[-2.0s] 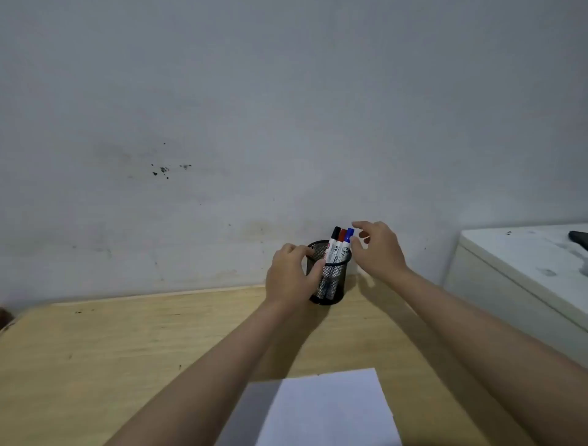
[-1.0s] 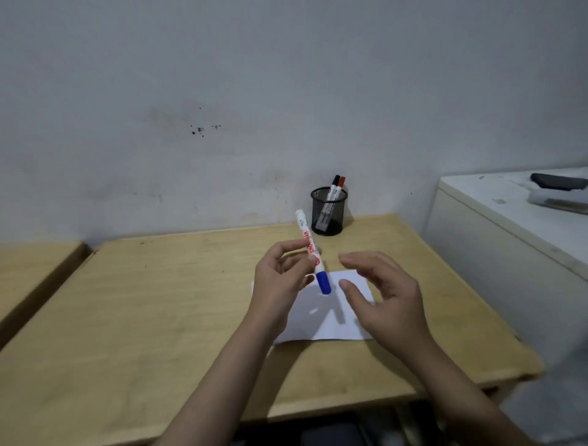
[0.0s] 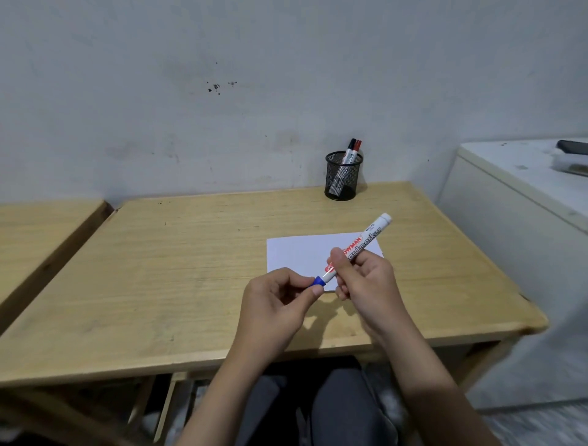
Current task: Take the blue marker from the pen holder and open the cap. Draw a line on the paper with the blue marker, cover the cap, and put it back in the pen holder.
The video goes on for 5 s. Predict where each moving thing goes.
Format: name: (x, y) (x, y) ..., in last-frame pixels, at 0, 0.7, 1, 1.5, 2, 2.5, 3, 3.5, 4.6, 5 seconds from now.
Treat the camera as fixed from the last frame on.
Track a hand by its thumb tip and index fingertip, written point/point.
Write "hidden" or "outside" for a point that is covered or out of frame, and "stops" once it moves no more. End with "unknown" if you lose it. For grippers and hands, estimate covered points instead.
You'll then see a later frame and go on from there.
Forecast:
blue whiteboard marker: (351, 252) (383, 225) (371, 205) (305, 208) (305, 222) (299, 223) (299, 224) (330, 208) (355, 179) (321, 187)
blue marker cap: (317, 283) (275, 220) (278, 220) (278, 223) (278, 223) (278, 223) (278, 223) (278, 221) (306, 184) (294, 183)
left hand: (322, 287)/(317, 287) (273, 221)/(277, 215) (283, 224)/(274, 206) (279, 252)/(270, 237) (276, 249)/(270, 237) (276, 249)/(268, 238) (276, 249)/(268, 239) (280, 220)/(284, 205) (301, 185)/(301, 179) (292, 181)/(294, 177)
right hand: (333, 246)/(329, 265) (364, 220)/(358, 234) (350, 203)/(348, 218) (278, 203)/(289, 209) (283, 219)/(294, 224) (275, 222)/(288, 227) (276, 226)/(290, 227) (312, 193)/(315, 202) (321, 160)/(338, 179) (308, 187)/(318, 176)

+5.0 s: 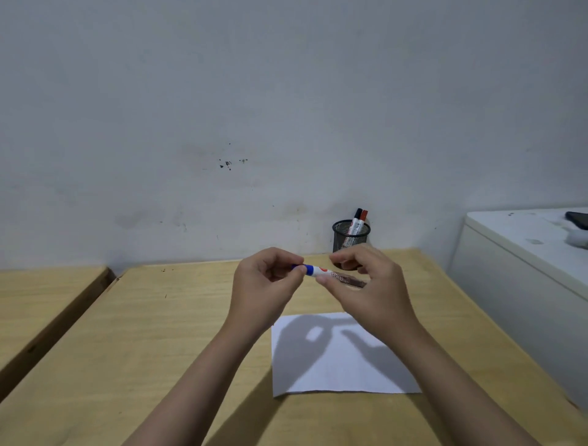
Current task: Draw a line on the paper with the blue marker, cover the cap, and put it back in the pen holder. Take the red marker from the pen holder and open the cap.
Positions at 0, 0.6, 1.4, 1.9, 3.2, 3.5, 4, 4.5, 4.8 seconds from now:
blue whiteboard marker: (333, 276) (386, 193) (359, 237) hidden (356, 237) stops
blue marker cap: (304, 269) (404, 166) (369, 215) hidden (365, 214) stops
red whiteboard marker: (357, 233) (357, 233) (357, 233) (348, 212) (361, 353) (369, 343) (368, 330) (366, 323) (394, 295)
red marker cap: (364, 215) (364, 215) (364, 215) (351, 195) (305, 374) (319, 365) (318, 348) (306, 340) (261, 308)
left hand: (302, 266)/(303, 264) (340, 222)/(332, 217) (354, 228)/(340, 225) (351, 225)/(336, 212) (329, 386)/(325, 364) (317, 374)/(316, 361) (312, 351)/(314, 345) (295, 341)/(295, 343) (261, 310)/(258, 303)
right hand: (319, 275)/(329, 263) (397, 175)/(409, 159) (361, 214)/(369, 211) (346, 199)/(352, 197) (349, 340)/(341, 342) (336, 349)/(329, 352) (336, 332)/(330, 336) (344, 314)/(338, 321) (362, 292)/(361, 298)

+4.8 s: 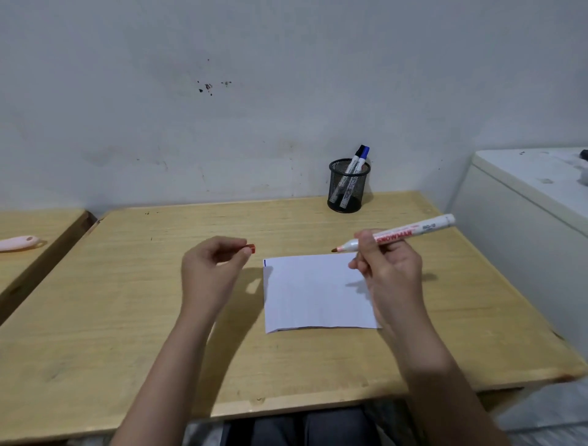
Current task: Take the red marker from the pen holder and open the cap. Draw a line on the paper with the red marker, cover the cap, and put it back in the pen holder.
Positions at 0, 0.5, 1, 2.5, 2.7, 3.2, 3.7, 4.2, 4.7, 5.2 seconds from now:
red whiteboard marker: (395, 234) (377, 233) (321, 230) (298, 245) (301, 244) (324, 229) (351, 224) (355, 227) (354, 198) (328, 205)
red marker cap: (251, 248) (274, 239) (273, 240) (273, 240) (273, 240) (274, 238) (287, 218) (292, 227) (296, 214) (314, 201)
left hand: (251, 251)/(248, 244) (276, 246)/(273, 228) (282, 285)/(271, 261) (276, 273)/(267, 259) (277, 273)/(267, 259) (280, 241)/(285, 227) (284, 223)/(285, 216) (289, 233)/(289, 223) (294, 220)/(292, 211) (312, 201)/(308, 187)
right hand: (360, 231)/(359, 237) (346, 234)/(346, 240) (286, 236)/(298, 235) (274, 247)/(283, 251) (276, 245)/(286, 250) (304, 213)/(310, 221) (330, 214)/(329, 220) (322, 221)/(326, 227) (324, 217)/(319, 220) (330, 210)/(324, 189)

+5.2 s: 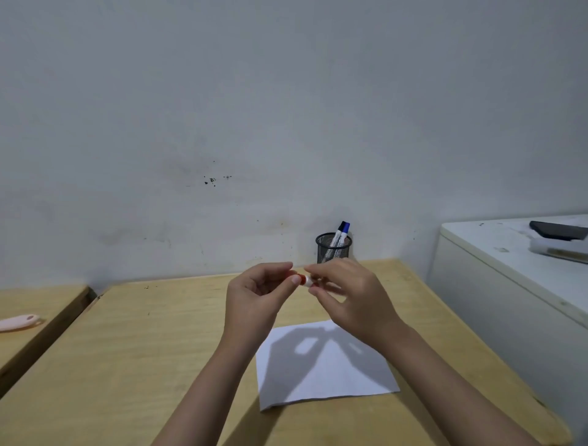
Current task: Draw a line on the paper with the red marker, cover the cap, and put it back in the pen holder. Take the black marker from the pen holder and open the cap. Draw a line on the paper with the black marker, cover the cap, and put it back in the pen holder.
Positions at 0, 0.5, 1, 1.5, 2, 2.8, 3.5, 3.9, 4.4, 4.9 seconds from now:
red whiteboard marker: (310, 281) (357, 207) (342, 247) stops
red marker cap: (299, 278) (372, 186) (350, 225) stops
black whiteboard marker: (333, 244) (333, 244) (333, 244) (330, 239) (318, 241) (338, 302) (376, 287) (358, 292) (341, 301) (296, 313)
black marker cap: (342, 226) (342, 226) (342, 226) (334, 222) (318, 221) (298, 306) (278, 305) (258, 306) (260, 316) (260, 316)
left hand: (297, 278)/(293, 266) (323, 244)/(317, 238) (332, 241)/(321, 236) (333, 241)/(323, 236) (323, 241)/(323, 232) (306, 307)/(308, 297) (272, 304)/(279, 309) (258, 309)/(261, 303) (260, 326)/(251, 310) (269, 351)/(259, 333)
right hand: (313, 285)/(306, 267) (366, 196)/(375, 180) (346, 230)/(350, 219) (332, 222)/(333, 221) (318, 224)/(325, 212) (325, 299)/(320, 305) (344, 281)/(342, 289) (328, 293)/(328, 301) (307, 304)/(313, 309) (267, 314)/(279, 319)

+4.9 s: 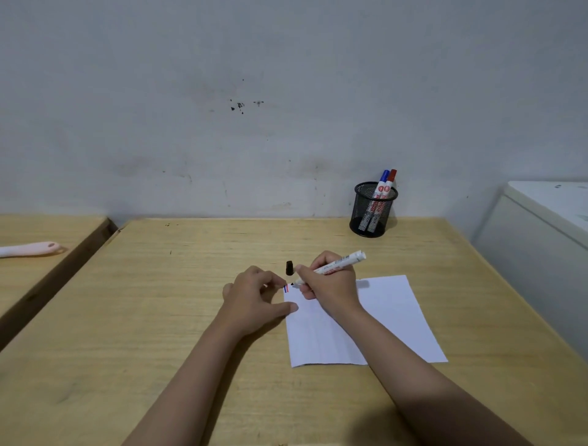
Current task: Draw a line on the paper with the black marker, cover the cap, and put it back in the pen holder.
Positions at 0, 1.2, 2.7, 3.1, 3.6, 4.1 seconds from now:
black whiteboard marker: (330, 269) (333, 267) (379, 256) (338, 247) (408, 188) (398, 177)
black marker cap: (289, 268) (289, 268) (317, 259) (317, 233) (423, 152) (409, 152)
left hand: (300, 306)/(289, 286) (299, 305)/(287, 285) (321, 268)/(321, 255) (319, 235)/(324, 221) (369, 184)/(361, 173) (380, 191)/(365, 186)
right hand: (298, 267)/(313, 274) (301, 266)/(316, 272) (348, 238)/(356, 260) (343, 253)/(354, 248) (412, 174)/(426, 136) (401, 167)/(408, 146)

